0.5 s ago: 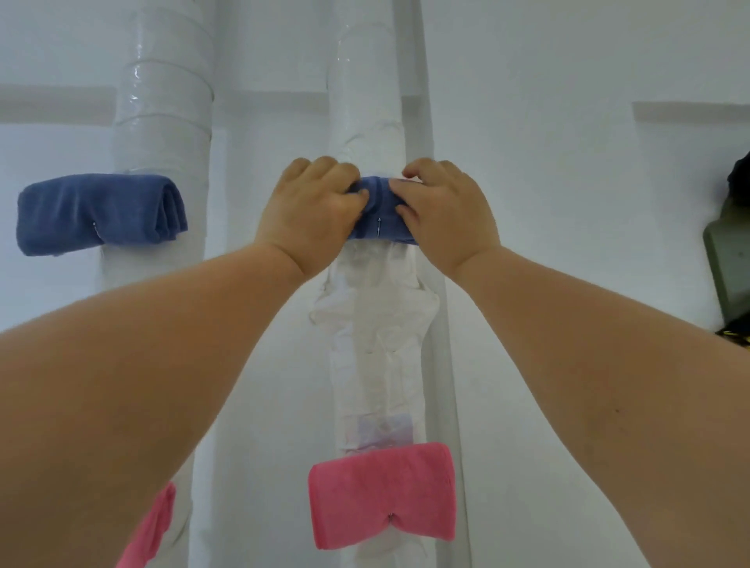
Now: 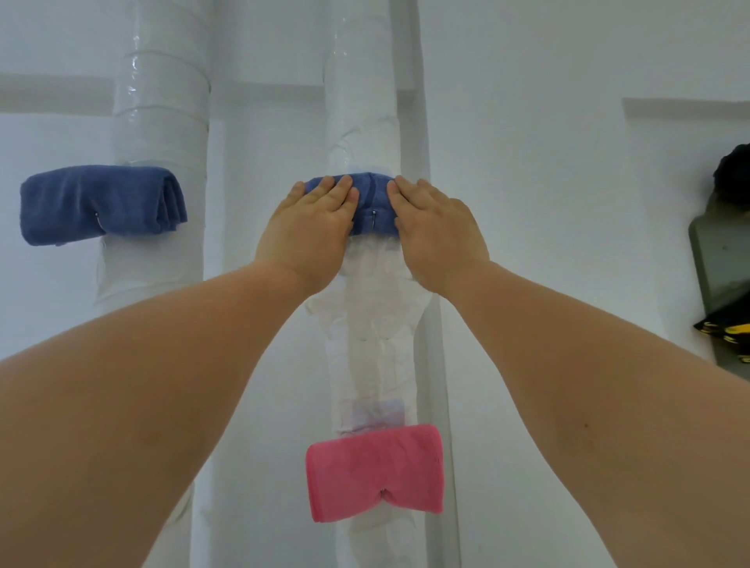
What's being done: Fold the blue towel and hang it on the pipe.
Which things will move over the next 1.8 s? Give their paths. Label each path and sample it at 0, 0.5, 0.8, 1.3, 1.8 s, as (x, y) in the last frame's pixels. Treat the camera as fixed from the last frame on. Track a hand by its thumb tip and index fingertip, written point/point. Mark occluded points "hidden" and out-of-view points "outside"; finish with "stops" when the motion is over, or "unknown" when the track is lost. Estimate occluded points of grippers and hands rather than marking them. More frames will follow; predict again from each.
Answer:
left hand: (342, 218)/(350, 180) (343, 221)/(353, 169) (340, 224)/(350, 164) (335, 252)/(352, 198) (328, 251)/(359, 197)
right hand: (404, 220)/(397, 181) (394, 227)/(401, 171) (390, 234)/(402, 173) (407, 242)/(401, 180) (404, 236)/(388, 170)

